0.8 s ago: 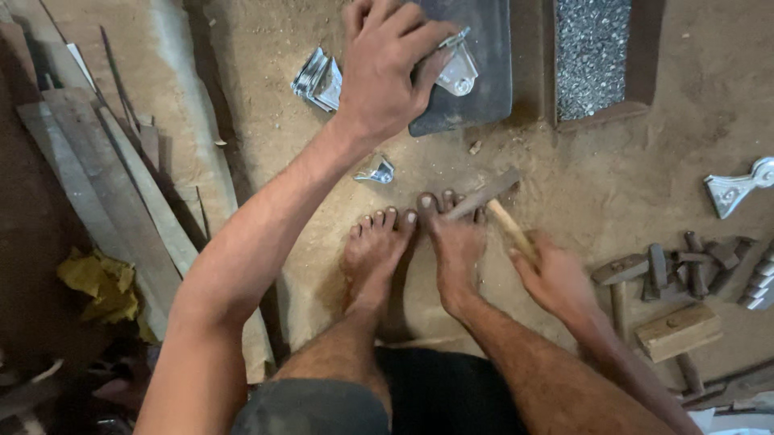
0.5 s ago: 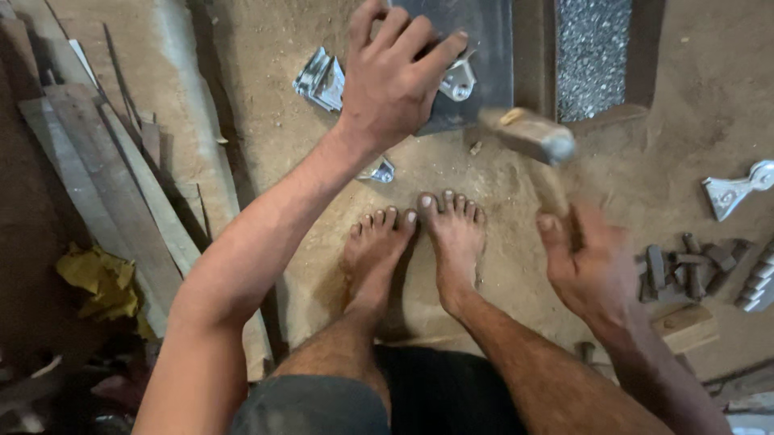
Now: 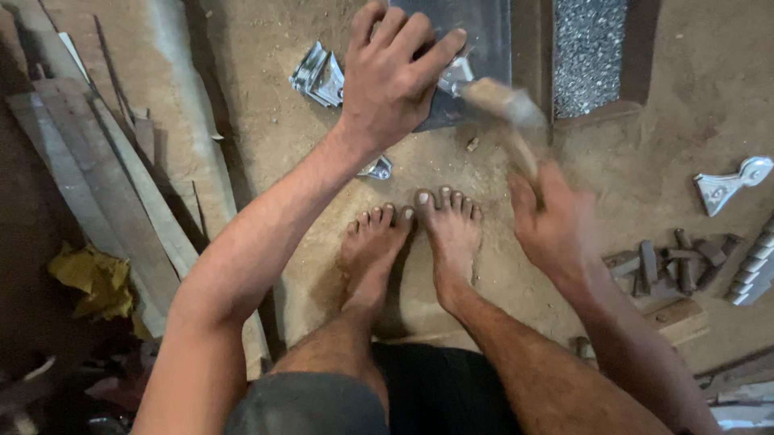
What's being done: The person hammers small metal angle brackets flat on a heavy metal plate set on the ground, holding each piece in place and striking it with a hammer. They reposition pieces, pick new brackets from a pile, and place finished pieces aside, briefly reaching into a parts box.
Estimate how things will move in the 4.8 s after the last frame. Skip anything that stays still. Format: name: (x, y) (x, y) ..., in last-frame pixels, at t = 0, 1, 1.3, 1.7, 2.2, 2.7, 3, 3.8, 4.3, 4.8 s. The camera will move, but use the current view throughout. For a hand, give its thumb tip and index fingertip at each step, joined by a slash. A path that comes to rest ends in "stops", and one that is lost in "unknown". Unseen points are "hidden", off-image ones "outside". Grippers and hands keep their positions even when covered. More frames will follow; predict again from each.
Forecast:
wooden-handled hammer: (516, 139) (485, 229) (485, 229) (485, 229) hidden hidden hidden hidden (490, 215) (531, 206)
shiny metal angle bracket: (455, 75) (409, 173) (383, 169) stops
shiny metal angle bracket: (328, 81) (328, 81) (328, 81) (328, 83) (391, 139) (430, 186) (418, 195) (371, 121) (437, 13) (455, 35)
left hand: (435, 63)/(458, 34) (394, 164)/(391, 151) (388, 175)/(372, 152) (309, 98)/(322, 57) (381, 167)/(376, 115) (432, 225)/(454, 177) (419, 227)/(436, 183) (375, 159)/(389, 125) (404, 39)/(457, 3) (454, 24)/(446, 8)
right hand: (529, 190)/(540, 184) (521, 223)/(519, 220) (526, 208)/(527, 203) (499, 154)/(504, 149) (431, 185)/(430, 135) (436, 209)/(423, 170) (433, 209)/(417, 174) (415, 181)/(408, 146) (493, 234)/(510, 212) (532, 245)/(546, 221)

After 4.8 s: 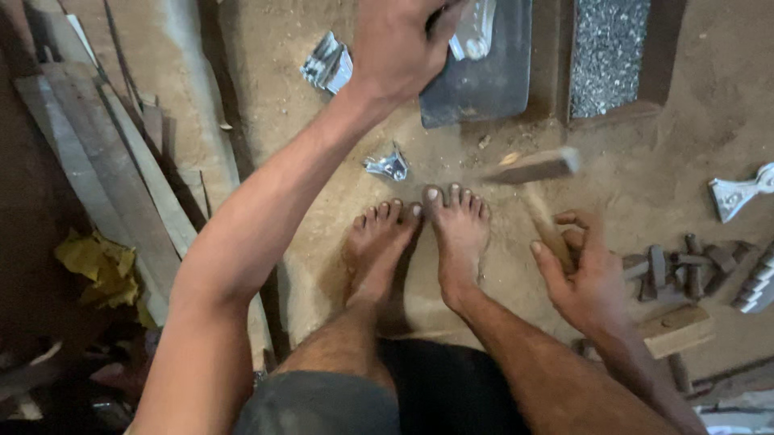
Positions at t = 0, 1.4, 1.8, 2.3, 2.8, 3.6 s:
wooden-handled hammer: (539, 205) (641, 253) (490, 230) (490, 230) (490, 230) (524, 152)
shiny metal angle bracket: (473, 29) (467, 52) (478, 67) (464, 62) (462, 45) (460, 74)
left hand: (471, 17)/(464, 0) (451, 43)/(476, 17) (459, 46)/(485, 2) (444, 43)/(453, 29) (452, 38)/(456, 12) (445, 62)/(462, 38)
right hand: (539, 245)/(554, 221) (522, 213)/(520, 189) (504, 229)/(504, 229) (498, 170)/(506, 163) (499, 197)/(513, 187) (524, 195)/(536, 181)

